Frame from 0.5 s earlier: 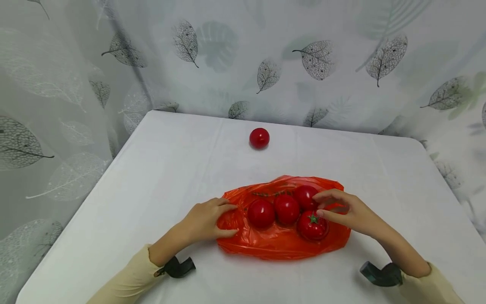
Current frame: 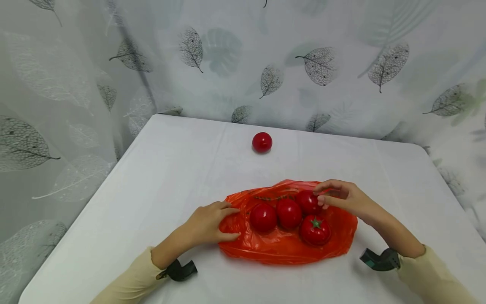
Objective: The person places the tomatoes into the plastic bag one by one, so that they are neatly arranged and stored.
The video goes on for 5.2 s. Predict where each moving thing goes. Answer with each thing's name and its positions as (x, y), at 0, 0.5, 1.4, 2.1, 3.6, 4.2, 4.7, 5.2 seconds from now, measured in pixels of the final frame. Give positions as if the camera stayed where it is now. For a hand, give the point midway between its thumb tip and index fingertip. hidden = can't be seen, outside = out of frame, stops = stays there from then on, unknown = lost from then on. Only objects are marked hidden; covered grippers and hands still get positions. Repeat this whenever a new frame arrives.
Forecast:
red tomato: (262, 142) (262, 142) (262, 142) (262, 142) (262, 143) (263, 144) (265, 149) (268, 166)
right hand: (321, 196) (307, 177) (293, 147) (276, 136) (264, 139) (266, 140) (268, 145) (272, 162)

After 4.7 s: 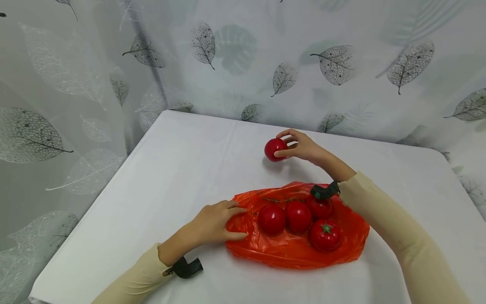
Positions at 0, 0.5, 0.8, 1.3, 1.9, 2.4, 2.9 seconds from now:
red tomato: (276, 149) (279, 167) (284, 175) (290, 187) (293, 214) (296, 237) (295, 246)
right hand: (279, 145) (283, 163) (287, 171) (295, 184) (298, 211) (299, 238) (294, 252)

